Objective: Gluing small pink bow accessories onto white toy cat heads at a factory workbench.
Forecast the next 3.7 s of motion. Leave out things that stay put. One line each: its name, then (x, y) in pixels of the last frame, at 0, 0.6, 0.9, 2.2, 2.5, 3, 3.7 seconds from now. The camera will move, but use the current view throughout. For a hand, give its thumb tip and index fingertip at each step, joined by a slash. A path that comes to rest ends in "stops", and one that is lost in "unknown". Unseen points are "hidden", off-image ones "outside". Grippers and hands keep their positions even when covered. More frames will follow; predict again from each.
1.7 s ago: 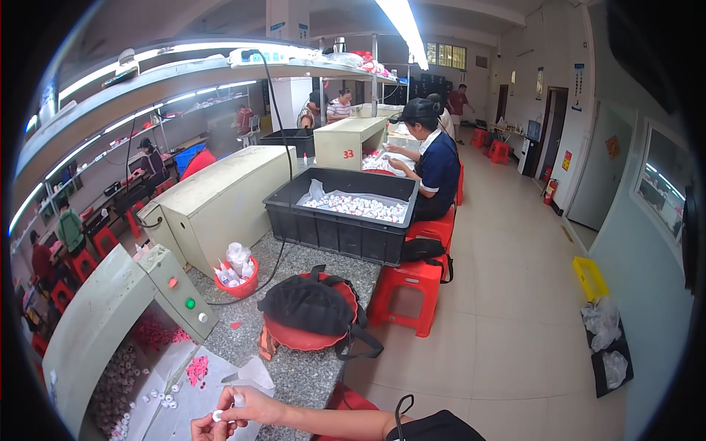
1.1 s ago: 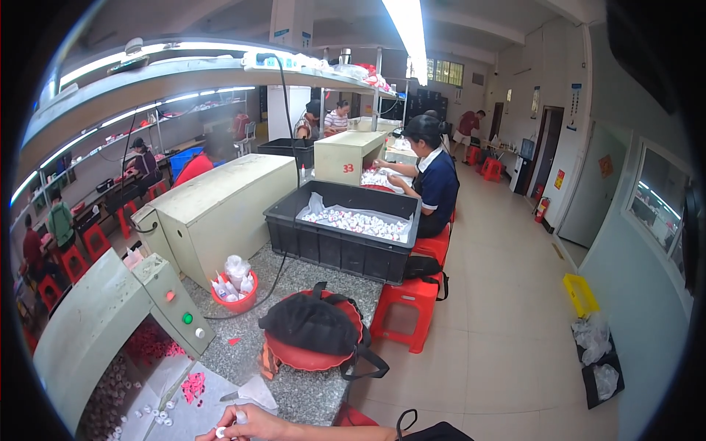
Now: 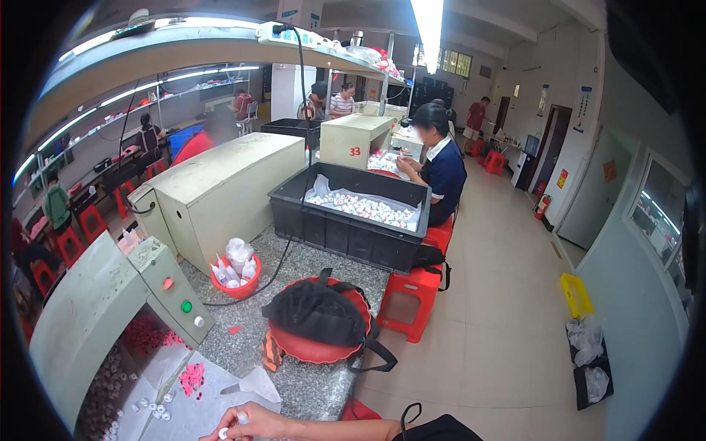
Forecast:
small translucent glue bottle: (243, 418) (243, 416) (247, 419) (247, 422) (250, 428) (246, 413) (221, 415)
white toy cat head: hidden hidden hidden hidden hidden (165, 411) (189, 426)
left hand: (226, 436)/(221, 430) (223, 428)/(219, 424) (229, 434)/(224, 428) (227, 435)/(225, 430) outside outside (190, 430)/(187, 420)
right hand: (227, 430)/(224, 429) (224, 427)/(220, 424) (229, 428)/(225, 427) (228, 430)/(227, 430) (229, 433)/(232, 433) (241, 428)/(232, 411) (223, 420)/(215, 405)

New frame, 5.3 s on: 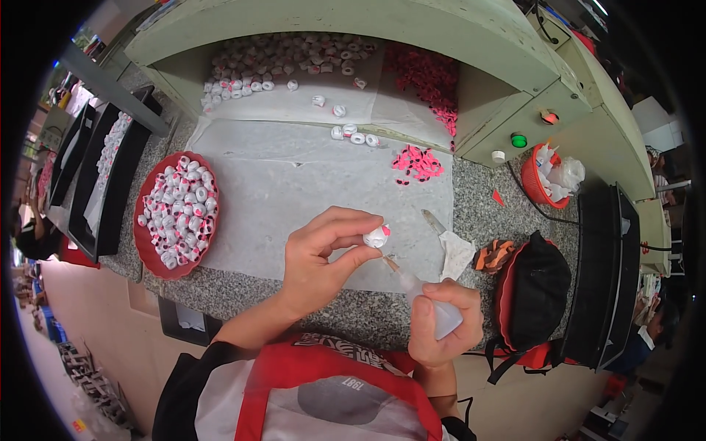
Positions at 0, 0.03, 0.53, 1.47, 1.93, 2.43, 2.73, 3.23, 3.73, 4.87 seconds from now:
small translucent glue bottle: (435, 310) (434, 310) (440, 314) (431, 217) (435, 230) (419, 257) (417, 268) (416, 259) (414, 256) (325, 238)
white toy cat head: (376, 236) (376, 235) (379, 238) (350, 221) (364, 222) (369, 238) (377, 237) (373, 240) (381, 235) (275, 243)
small pink bow piece: hidden hidden hidden hidden (394, 216) (377, 242) (383, 242) (379, 245) (385, 235) hidden
left hand: (371, 251)/(376, 222) (370, 251)/(375, 222) (372, 254)/(375, 223) (346, 237)/(347, 206) (361, 237)/(360, 210) (364, 253)/(371, 224) (369, 255)/(376, 226) (366, 252)/(375, 229) (367, 235)/(372, 218) (278, 252)/(276, 227)
right hand: (417, 295)/(435, 285) (417, 295)/(435, 284) (419, 300)/(437, 290) (418, 216)/(424, 203) (402, 222)/(405, 217) (379, 252)/(391, 246) (384, 252)/(393, 249) (381, 251)/(390, 240) (382, 246)/(393, 225) (294, 240)/(294, 231)

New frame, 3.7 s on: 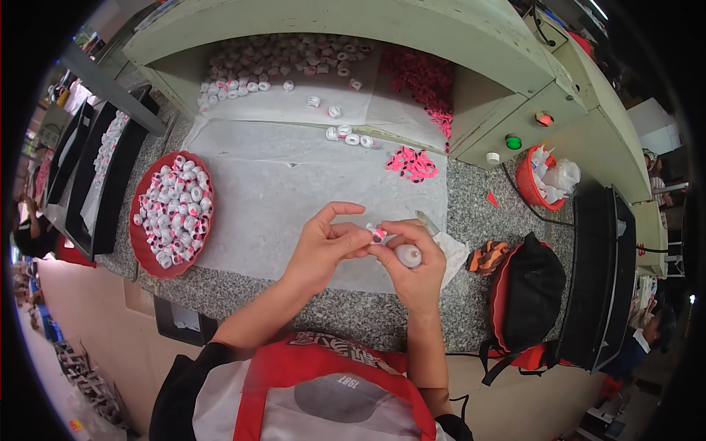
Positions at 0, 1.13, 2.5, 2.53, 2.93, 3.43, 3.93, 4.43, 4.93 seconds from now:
small translucent glue bottle: (408, 256) (319, 236) (407, 233) (409, 233) (434, 295) (425, 303) (417, 305) (416, 303) (428, 306)
white toy cat head: (375, 234) (278, 239) hidden hidden hidden hidden hidden hidden hidden
white toy cat head: hidden hidden (345, 171) (346, 184) (367, 233) stops
left hand: (361, 234)/(367, 218) (273, 250)/(271, 225) (336, 174)/(340, 153) (335, 185)/(341, 163) (349, 224)/(368, 209) (366, 249)/(368, 216) (360, 248)/(366, 220) (363, 253)/(365, 222) (361, 254)/(364, 222)
right hand: (376, 245)/(388, 224) (289, 239)/(289, 230) (391, 240)/(404, 218) (393, 240)/(407, 218) (421, 294)/(440, 272) (408, 292)/(422, 279) (399, 292)/(411, 278) (400, 289)/(410, 278) (408, 293)/(424, 281)

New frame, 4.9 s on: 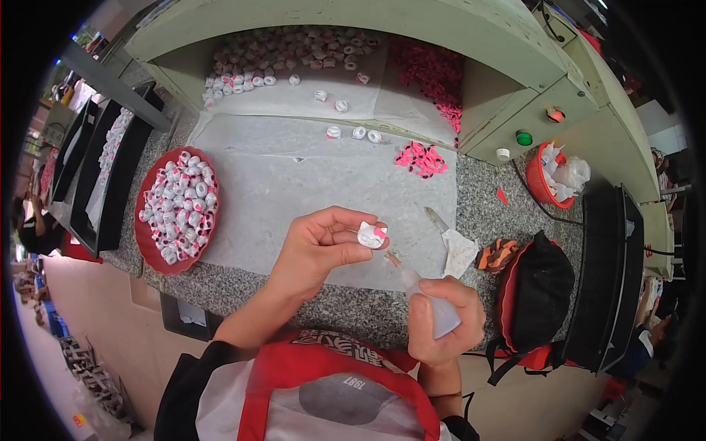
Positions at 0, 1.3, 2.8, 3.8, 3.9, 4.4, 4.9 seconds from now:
small translucent glue bottle: (435, 308) (440, 240) (412, 267) (307, 226) (330, 229) (465, 246) (465, 264)
white toy cat head: (372, 235) (366, 223) (360, 255) (228, 205) (179, 198) (356, 255) (368, 251)
small pink bow piece: hidden (407, 230) (359, 251) hidden hidden (352, 259) (366, 256)
crumpled white tissue: (459, 252) (459, 252) (459, 252) (459, 252) (459, 252) (450, 257) (423, 261)
left hand: (366, 253)/(370, 219) (362, 239)/(365, 212) (358, 266)/(362, 238) (229, 211)/(225, 200) (179, 198)/(172, 191) (339, 250)/(356, 228) (354, 250)/(364, 230)
right hand: (415, 293)/(431, 282) (404, 236)/(405, 221) (369, 262)/(374, 247) (278, 219)/(280, 216) (299, 220)/(303, 219) (463, 243)/(472, 241) (439, 247)/(444, 244)

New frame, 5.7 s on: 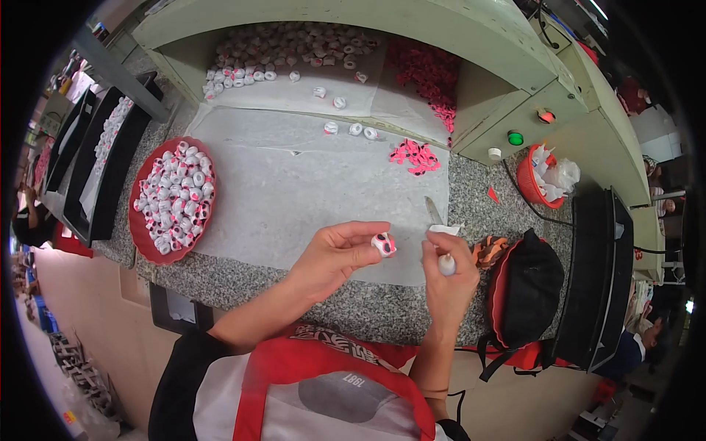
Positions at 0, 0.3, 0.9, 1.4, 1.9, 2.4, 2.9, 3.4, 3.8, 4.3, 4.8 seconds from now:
small translucent glue bottle: (447, 265) (411, 276) (415, 263) (438, 247) (456, 257) (476, 303) (467, 281) (571, 235) (601, 96) outside outside
white toy cat head: (384, 245) (377, 248) (378, 247) (361, 229) (273, 192) (272, 213) stops
small pink bow piece: (385, 239) (386, 241) (389, 245) (394, 233) (431, 230) (461, 275) (494, 253) (535, 222) (576, 69) outside hidden
crumpled white tissue: (445, 230) (447, 234) (447, 234) (447, 234) (447, 234) (442, 248) (463, 264) (500, 195) (411, 247) stops
left hand: (374, 250)/(385, 228) (372, 254)/(386, 229) (369, 252)/(380, 232) (365, 240)/(366, 215) (275, 197)/(267, 181) (426, 265)/(432, 256) (442, 271)/(449, 261) (484, 197)/(485, 192) (358, 212)/(363, 204) (382, 184)/(375, 176) (356, 165)/(352, 158)
right hand: (431, 246)/(433, 236) (392, 256)/(394, 244) (388, 246)/(393, 240) (405, 233)/(399, 228) (444, 238)/(439, 233) (467, 286)/(469, 277) (450, 272)/(447, 270) (547, 226)/(547, 225) (587, 76)/(583, 78) outside outside

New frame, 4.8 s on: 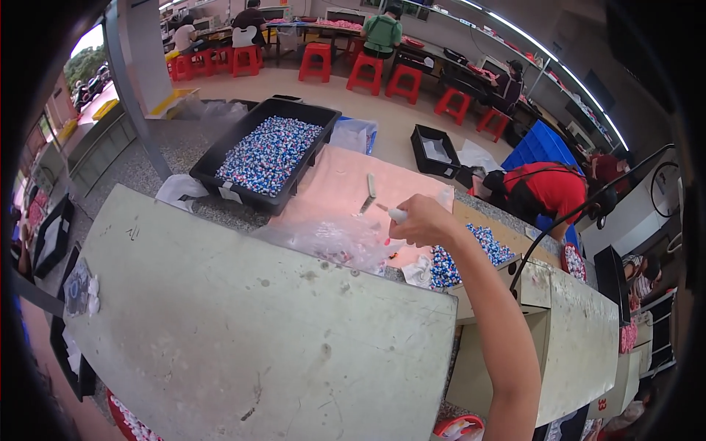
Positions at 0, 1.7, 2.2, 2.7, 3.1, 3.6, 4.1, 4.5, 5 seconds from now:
small translucent glue bottle: (398, 216) hidden outside outside outside outside outside outside outside
white toy cat head: (266, 420) (266, 420) (266, 420) (266, 420) (266, 420) (266, 420) (269, 412) (272, 406) hidden
left hand: (278, 417)/(276, 410) outside/(298, 440) outside outside outside outside (271, 427)/(274, 420) (278, 418)/(273, 411) (261, 320)/(256, 302)
right hand: (393, 229)/(395, 228) (458, 245)/(457, 241) outside outside outside outside outside outside outside

